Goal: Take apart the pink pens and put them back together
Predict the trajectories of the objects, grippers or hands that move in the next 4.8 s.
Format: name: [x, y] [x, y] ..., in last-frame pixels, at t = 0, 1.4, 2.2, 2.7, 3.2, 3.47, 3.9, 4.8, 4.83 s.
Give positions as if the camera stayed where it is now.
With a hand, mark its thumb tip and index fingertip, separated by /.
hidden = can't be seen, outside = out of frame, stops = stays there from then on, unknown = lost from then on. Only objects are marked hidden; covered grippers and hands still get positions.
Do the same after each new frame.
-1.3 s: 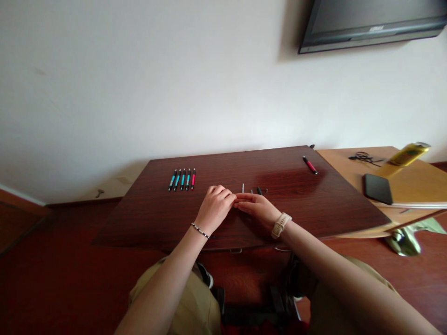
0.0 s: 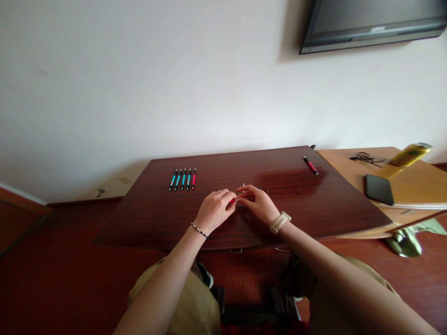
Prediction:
pink pen barrel: [231, 201] [230, 194] [231, 191] [232, 191] [231, 191] [229, 189] [241, 203] [244, 194] [244, 194]
left hand: [233, 202]/[234, 203] [235, 198]/[235, 195] [237, 196]/[236, 194] [237, 195]/[236, 193] [234, 194]/[236, 193] [232, 191]/[233, 187] [240, 207]/[245, 198] [231, 195]/[231, 196] [231, 195]/[231, 197]
right hand: [239, 200]/[238, 192] [249, 194]/[249, 185] [260, 190]/[260, 182] [261, 190]/[260, 182] [264, 188]/[264, 180] [267, 186]/[266, 179] [244, 203]/[243, 204] [254, 192]/[253, 195] [254, 192]/[253, 194]

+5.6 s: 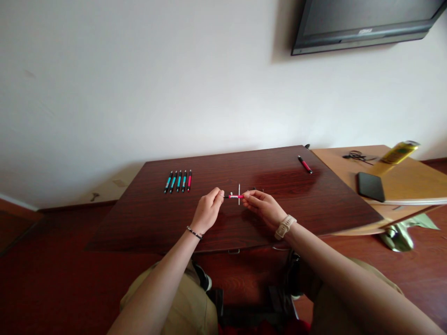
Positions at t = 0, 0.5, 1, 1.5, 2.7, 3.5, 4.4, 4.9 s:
pink pen barrel: [236, 196] [235, 197] [236, 196] [236, 195] [233, 197] [233, 197] [240, 210] [240, 213]

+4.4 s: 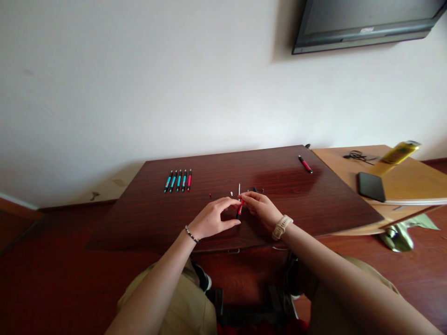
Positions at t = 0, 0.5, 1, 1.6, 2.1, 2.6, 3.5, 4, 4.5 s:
pink pen barrel: [240, 209] [240, 213] [219, 193] stops
left hand: [239, 221]/[243, 206] [242, 225]/[245, 194] [221, 204]/[221, 181] [219, 206]/[219, 184] [229, 203]/[232, 190] [247, 210]/[249, 210] [223, 193]/[225, 193] [224, 193]/[227, 191] [239, 212]/[238, 216]
right hand: [242, 196]/[240, 200] [240, 198]/[238, 200] [243, 202]/[241, 197] [244, 200]/[241, 197] [250, 189]/[246, 191] [251, 184]/[240, 192] [267, 182]/[260, 185] [268, 182]/[262, 184] [244, 214]/[244, 218]

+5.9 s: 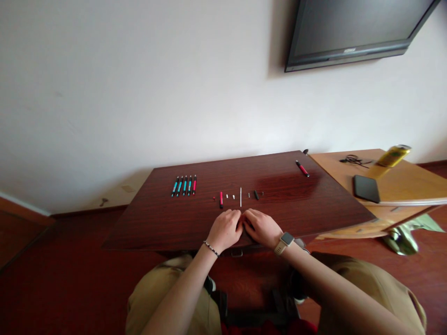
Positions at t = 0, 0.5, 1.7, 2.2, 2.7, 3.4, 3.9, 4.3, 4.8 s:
black pen grip: [256, 195] [256, 195] [256, 195] [256, 195] [256, 195] [256, 195] [254, 194] [245, 203] [243, 203]
left hand: [239, 222]/[239, 225] [239, 222]/[239, 224] [239, 220]/[241, 223] [240, 220]/[242, 222] [240, 219]/[242, 223] [239, 220]/[241, 224] [239, 219]/[242, 223] [246, 216]/[245, 206] [242, 208]/[245, 205]
right hand: [246, 222]/[246, 224] [246, 223]/[246, 224] [247, 220]/[247, 222] [253, 211]/[253, 212] [267, 194]/[263, 188] [261, 187]/[261, 192] [257, 196]/[261, 199] [246, 204]/[250, 211] [255, 203]/[251, 203]

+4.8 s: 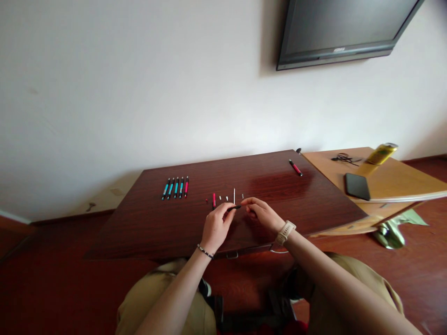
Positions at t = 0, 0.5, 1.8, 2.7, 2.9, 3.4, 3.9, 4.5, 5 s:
black pen grip: [235, 207] [234, 206] [236, 209] [238, 209] [238, 209] [238, 208] [240, 206] [257, 190] [256, 190]
right hand: [248, 206]/[243, 206] [244, 202]/[244, 202] [245, 203]/[246, 215] [245, 209]/[244, 210] [243, 207]/[243, 210] [243, 207]/[243, 206] [245, 206]/[244, 204] [259, 188]/[258, 185] [257, 194]/[256, 188]

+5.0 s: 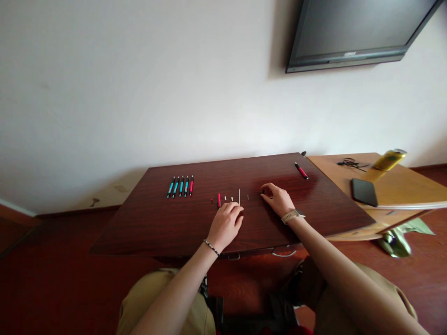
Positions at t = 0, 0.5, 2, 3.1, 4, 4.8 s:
white ink refill: [240, 197] [240, 197] [237, 205] [240, 207] stops
left hand: [241, 217]/[246, 212] [243, 219]/[246, 210] [227, 213]/[232, 215] [227, 212]/[232, 214] [226, 212]/[232, 214] [232, 211]/[235, 213]
right hand: [263, 195]/[262, 189] [269, 194]/[274, 179] [250, 208]/[245, 204] [253, 205]/[250, 200] [251, 202]/[245, 198] [262, 269]/[247, 270]

